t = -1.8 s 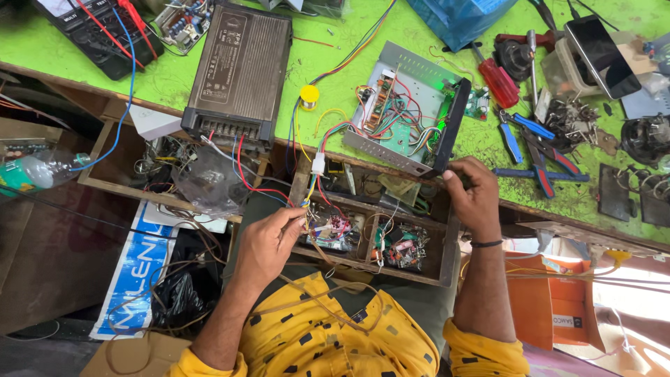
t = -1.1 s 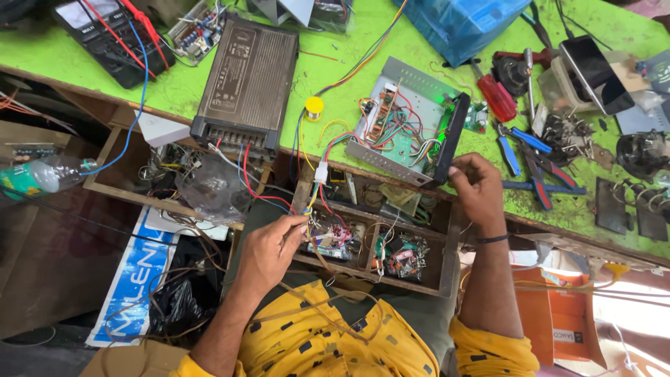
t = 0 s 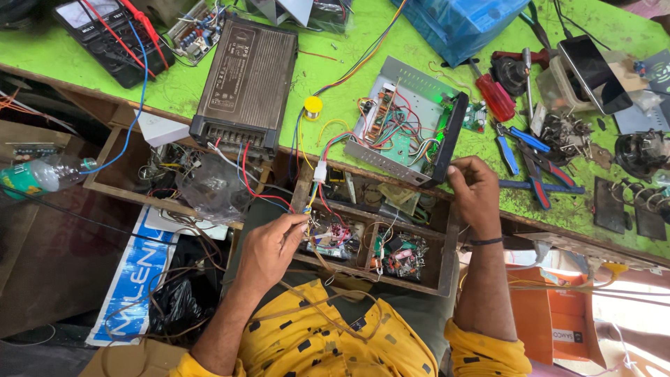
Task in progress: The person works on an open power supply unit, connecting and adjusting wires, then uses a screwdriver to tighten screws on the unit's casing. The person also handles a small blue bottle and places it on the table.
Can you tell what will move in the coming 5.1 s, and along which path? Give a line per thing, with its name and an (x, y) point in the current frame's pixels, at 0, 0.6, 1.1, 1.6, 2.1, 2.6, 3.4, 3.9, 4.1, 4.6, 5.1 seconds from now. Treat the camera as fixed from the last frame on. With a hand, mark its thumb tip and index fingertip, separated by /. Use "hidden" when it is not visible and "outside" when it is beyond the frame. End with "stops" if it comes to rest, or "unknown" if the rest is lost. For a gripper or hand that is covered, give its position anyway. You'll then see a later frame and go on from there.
brown two-core cable: (327, 267) (309, 268) (288, 262) (290, 250) (300, 243) (304, 247) (295, 249) (269, 259) (255, 264) (261, 269) (273, 273)
multicoloured wire harness with white connector: (320, 173) (302, 173) (281, 167) (283, 157) (293, 152) (296, 157) (287, 158) (264, 160) (251, 160) (256, 168) (268, 175)
left hand: (305, 228)/(305, 218) (286, 229)/(287, 218) (262, 221)/(264, 210) (265, 210)/(266, 201) (276, 205)/(278, 195) (280, 209)/(280, 199) (270, 212)/(272, 203) (238, 215)/(240, 204) (222, 217)/(225, 205) (232, 223)/(232, 213) (244, 230)/(244, 220)
right hand: (451, 170)/(451, 172) (436, 171)/(438, 171) (406, 181)/(414, 176) (411, 171)/(415, 167) (414, 168)/(423, 161) (416, 170)/(424, 164) (414, 173)/(421, 167) (405, 174)/(410, 167) (395, 178)/(406, 169) (401, 183)/(409, 175) (408, 186)/(414, 179)

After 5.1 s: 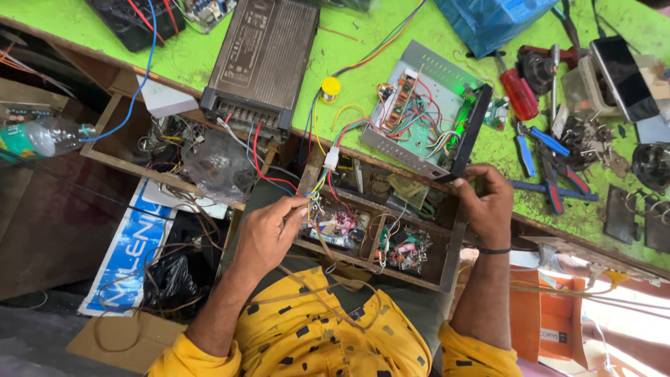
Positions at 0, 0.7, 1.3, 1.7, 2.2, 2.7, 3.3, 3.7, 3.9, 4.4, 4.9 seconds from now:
brown two-core cable: (331, 256) (333, 259) (334, 260) (335, 262) (335, 262) (335, 260) (336, 262) (336, 262) (333, 262) (333, 264) (344, 263)
multicoloured wire harness with white connector: (332, 158) (335, 164) (335, 166) (336, 167) (338, 168) (337, 165) (339, 170) (339, 171) (337, 171) (336, 173) (347, 174)
right hand: (457, 181)/(465, 175) (457, 185)/(466, 178) (459, 186)/(467, 181) (459, 189)/(468, 182) (463, 187)/(467, 184) (461, 187)/(468, 181) (461, 189)/(468, 184) (461, 192)/(468, 185) (458, 192)/(467, 186) (458, 193)/(466, 187) (468, 192)/(474, 186)

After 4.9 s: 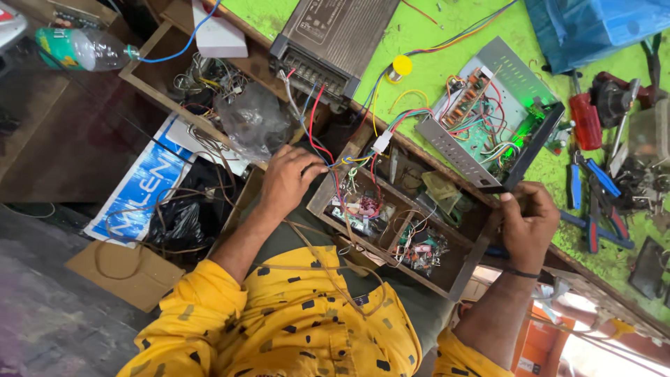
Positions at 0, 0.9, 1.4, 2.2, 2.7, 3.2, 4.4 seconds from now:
brown two-core cable: (352, 239) (356, 241) (356, 242) (356, 254) stops
multicoloured wire harness with white connector: (382, 142) (387, 145) (389, 146) (389, 146) (398, 149) stops
left hand: (323, 168)/(318, 163) (325, 178)/(315, 185) (331, 175)/(322, 173) (369, 216)/(360, 196) (366, 211)/(364, 202) (363, 206)/(355, 200) (365, 211)/(365, 211)
right hand: (504, 195)/(512, 190) (508, 196)/(518, 192) (507, 197)/(517, 193) (512, 198)/(521, 194) (380, 213)/(370, 197) (370, 201)/(375, 195) (444, 208)/(448, 205)

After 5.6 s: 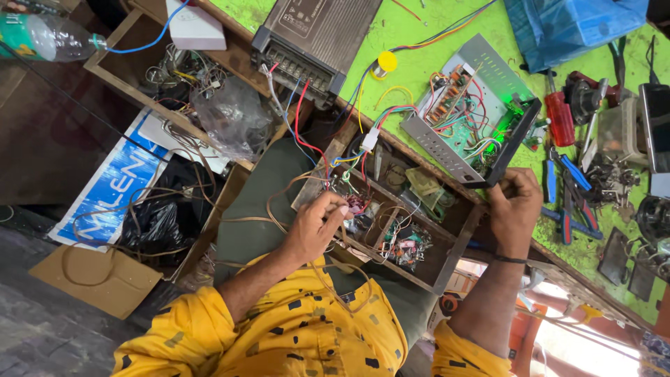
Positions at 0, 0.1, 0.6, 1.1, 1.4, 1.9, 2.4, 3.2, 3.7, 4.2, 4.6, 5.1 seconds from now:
right hand: (488, 179)/(494, 177) (496, 179)/(499, 178) (501, 178)/(506, 173) (511, 168)/(502, 187) (512, 172)/(503, 187) (507, 171)/(500, 180) (505, 172)/(501, 176) (487, 189)/(489, 189) (491, 184)/(489, 188) (483, 188)/(494, 188) (490, 182)/(497, 177) (487, 180)/(491, 179)

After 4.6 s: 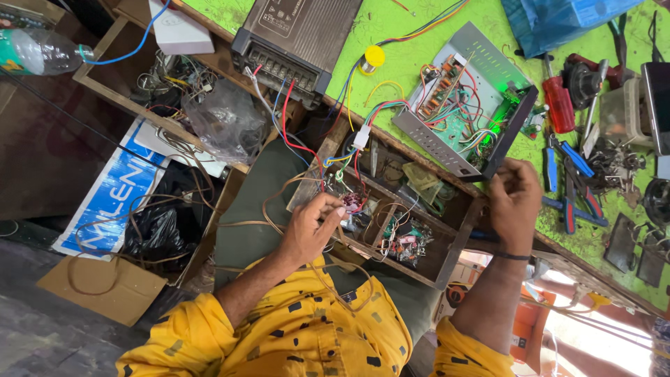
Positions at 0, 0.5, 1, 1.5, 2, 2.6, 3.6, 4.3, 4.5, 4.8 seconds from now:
left hand: (341, 211)/(341, 208) (340, 210)/(340, 207) (340, 211)/(340, 206) (340, 212)/(340, 207) (340, 211)/(340, 207) (341, 210)/(340, 207) (342, 211)/(341, 208) (345, 210)/(347, 203) (346, 207)/(350, 201) (349, 201)/(352, 199)
right hand: (490, 175)/(497, 170) (488, 174)/(491, 172) (489, 170)/(489, 168) (487, 170)/(490, 168) (490, 181)/(493, 182) (493, 174)/(492, 172) (487, 174)/(491, 173) (357, 207)/(365, 187) (358, 199)/(360, 190) (359, 201)/(360, 197)

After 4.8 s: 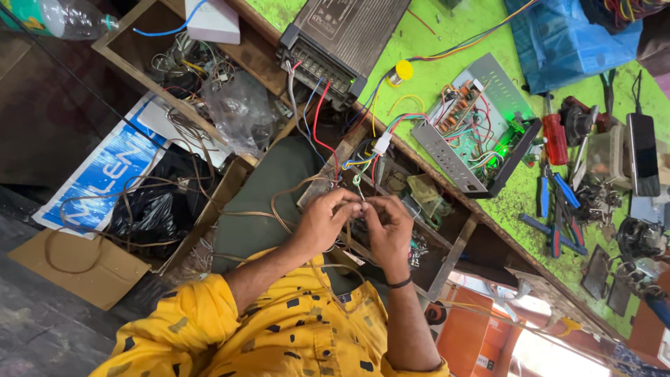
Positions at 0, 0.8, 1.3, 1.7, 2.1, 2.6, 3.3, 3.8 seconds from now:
left hand: (356, 204)/(358, 202) (358, 201)/(362, 199) (359, 203)/(365, 198) (360, 203)/(365, 198) (362, 204)/(365, 200) (336, 196)/(343, 175) (337, 192)/(336, 180) (330, 187)/(327, 178)
right hand: (365, 205)/(367, 201) (379, 206)/(370, 206) (367, 204)/(366, 209) (370, 210)/(373, 205) (369, 211)/(374, 206) (365, 204)/(369, 200) (356, 196)/(355, 181) (348, 186)/(354, 180)

